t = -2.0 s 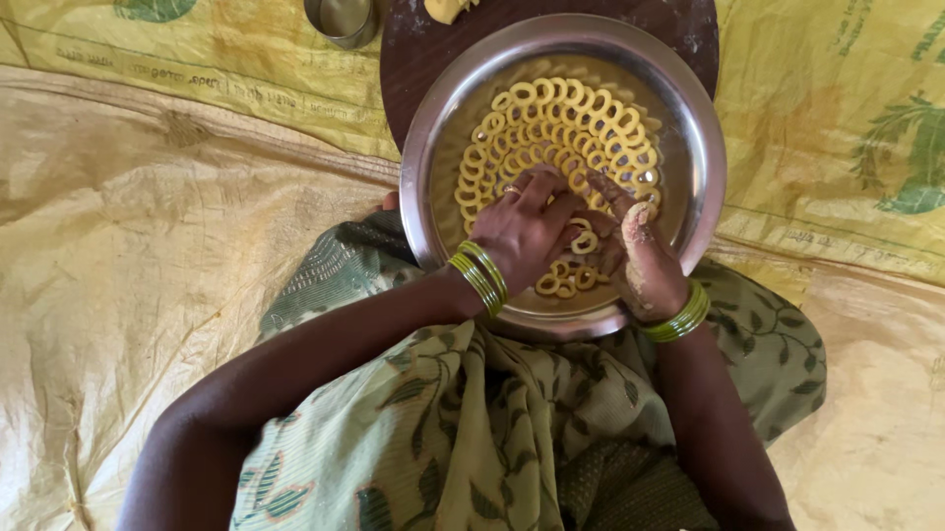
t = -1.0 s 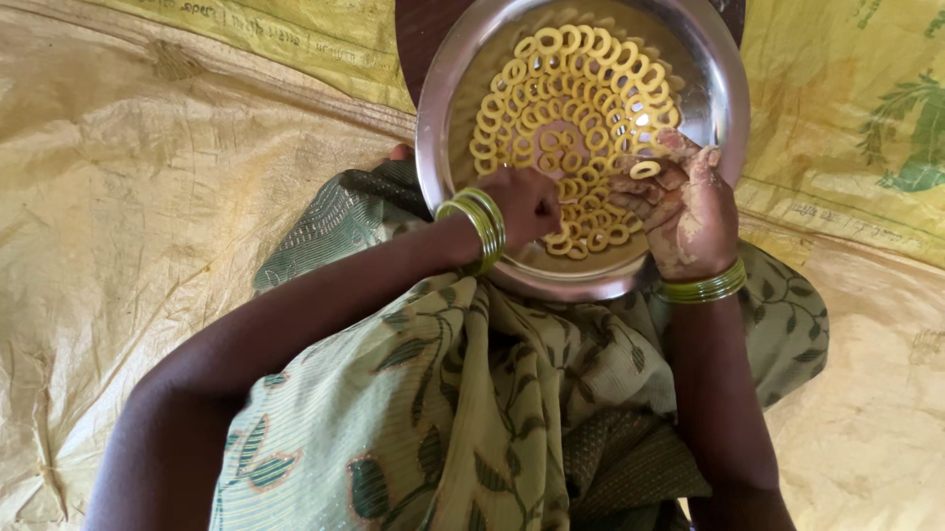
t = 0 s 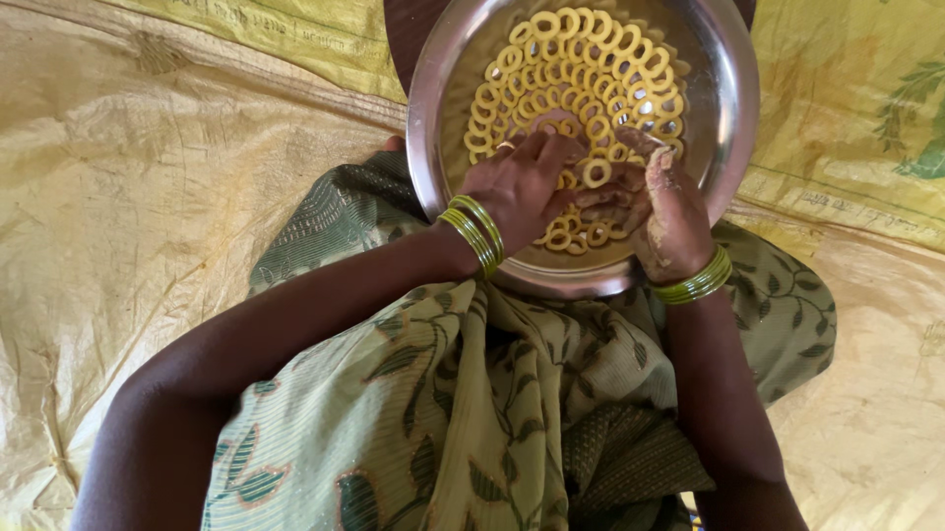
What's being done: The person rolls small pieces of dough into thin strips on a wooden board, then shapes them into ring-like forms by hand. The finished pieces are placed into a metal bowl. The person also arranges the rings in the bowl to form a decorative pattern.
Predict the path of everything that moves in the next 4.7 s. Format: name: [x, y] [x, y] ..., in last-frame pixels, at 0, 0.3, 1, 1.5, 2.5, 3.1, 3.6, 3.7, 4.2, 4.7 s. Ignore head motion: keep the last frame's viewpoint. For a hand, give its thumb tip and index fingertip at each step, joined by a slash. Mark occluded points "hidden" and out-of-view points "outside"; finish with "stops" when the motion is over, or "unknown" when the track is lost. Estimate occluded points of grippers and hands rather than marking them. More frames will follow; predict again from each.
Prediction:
yellow dough ring: [596, 173] [570, 183] [530, 193] [522, 212] hidden hidden hidden hidden hidden hidden
small bunch of dough rings: hidden hidden hidden hidden hidden outside outside outside [643, 19] [562, 166]
left hand: [570, 193]/[563, 152] [570, 181]/[563, 154] [532, 188]/[516, 178] [524, 206]/[513, 191] [515, 224]/[516, 215] [521, 222]/[522, 218] [496, 208]/[497, 196] [495, 208]/[496, 191] [514, 193]/[518, 160] [554, 190]/[552, 172]
right hand: [670, 147]/[619, 133] [637, 164]/[599, 141] [536, 249]/[533, 229] [570, 228]/[573, 219] [557, 256]/[547, 235] [740, 46]/[744, 35] outside outside [657, 43]/[672, 23] [570, 189]/[576, 153]

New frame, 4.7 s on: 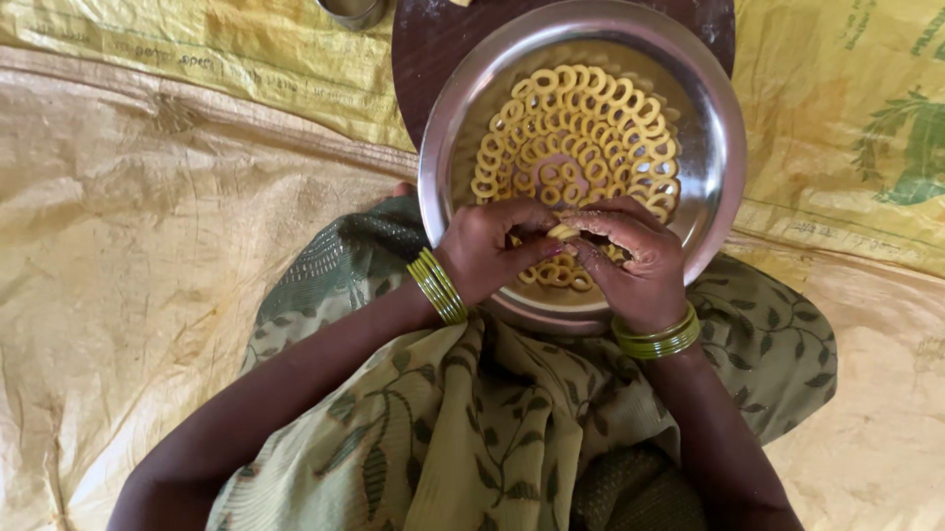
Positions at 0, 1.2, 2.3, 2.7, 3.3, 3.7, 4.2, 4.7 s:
small bunch of dough rings: [563, 230] [567, 229] [546, 249] [557, 231] [546, 253] [541, 249] [533, 244] [526, 239]
left hand: [555, 246]/[552, 228] [522, 289]/[526, 275] [520, 252]/[522, 226] [524, 289]/[519, 283] [520, 295]/[511, 272] [513, 262]/[500, 238] [516, 252]/[500, 230] [536, 241]/[529, 229]
right hand: [570, 244]/[574, 211] [576, 228]/[585, 192] [563, 245]/[561, 224] [569, 226]/[574, 205] [558, 245]/[553, 215] [527, 276]/[531, 264] [530, 270]/[525, 253] [544, 251]/[535, 224]

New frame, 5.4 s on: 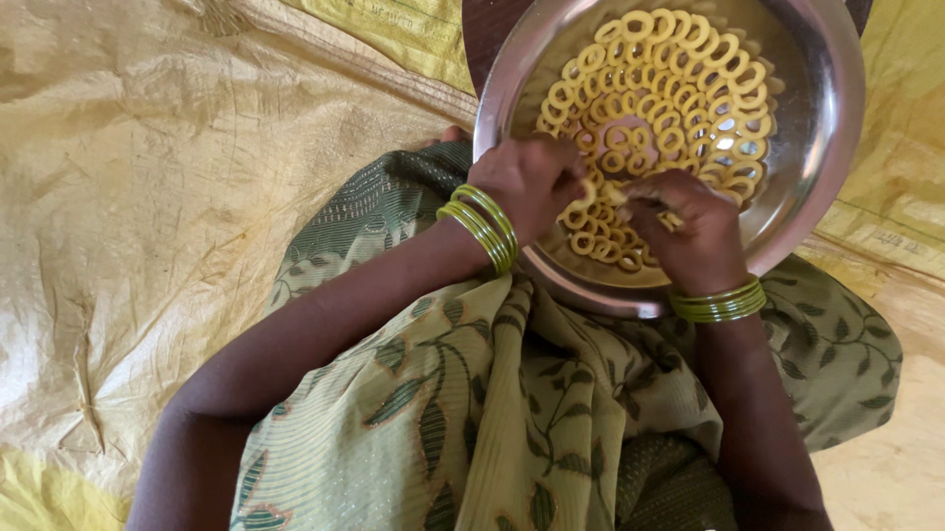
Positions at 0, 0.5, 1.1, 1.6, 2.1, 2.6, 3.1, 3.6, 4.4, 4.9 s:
steel bowl of arranged dough rings: [667, 130] [667, 130] [667, 130] [667, 130] [667, 130] [667, 130] [673, 134] [700, 108] [699, 97] [714, 103]
left hand: [584, 192]/[570, 178] [552, 203]/[553, 202] [567, 221]/[563, 225] [564, 224]/[562, 227] [562, 223]/[561, 228] [570, 209]/[567, 203] [510, 74]/[507, 19] [527, 147]/[506, 141] [522, 148]/[501, 110] [553, 215]/[548, 203]
right hand: [628, 204]/[627, 192] [591, 248]/[593, 234] [628, 221]/[609, 214] [662, 212]/[640, 187] [687, 181]/[673, 176] [839, 174]/[847, 156] [856, 176]/[884, 150] [862, 169]/[908, 137] [843, 171]/[888, 140] [838, 166]/[874, 148]

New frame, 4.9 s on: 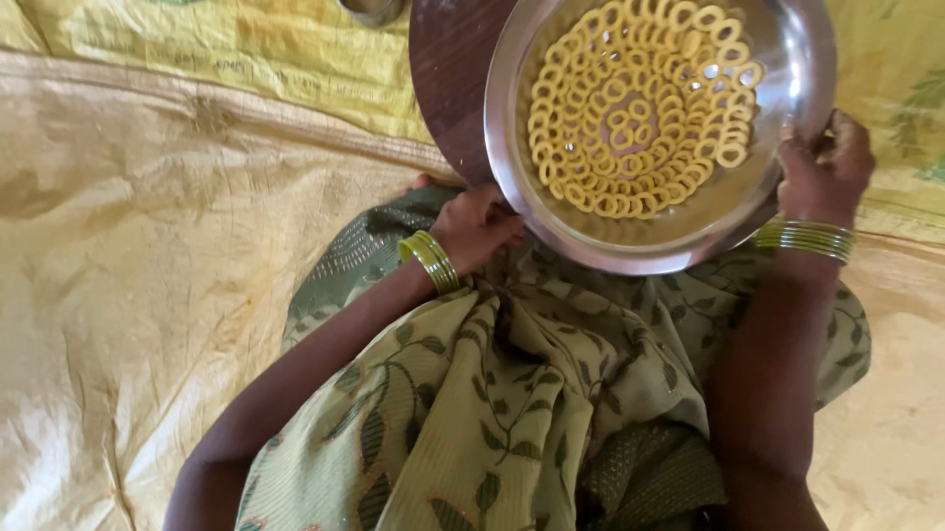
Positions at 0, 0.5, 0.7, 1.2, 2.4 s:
steel bowl of arranged dough rings: [659, 100] [662, 101] [658, 96] [643, 85] outside
left hand: [518, 223]/[514, 214] [509, 225]/[510, 196] [507, 227]/[509, 199] [507, 222]/[509, 204] [518, 198]/[519, 188]
right hand: [787, 137]/[817, 115] [794, 145]/[792, 140] [786, 153]/[784, 150] [745, 156]/[742, 155] [809, 112]/[718, 93]

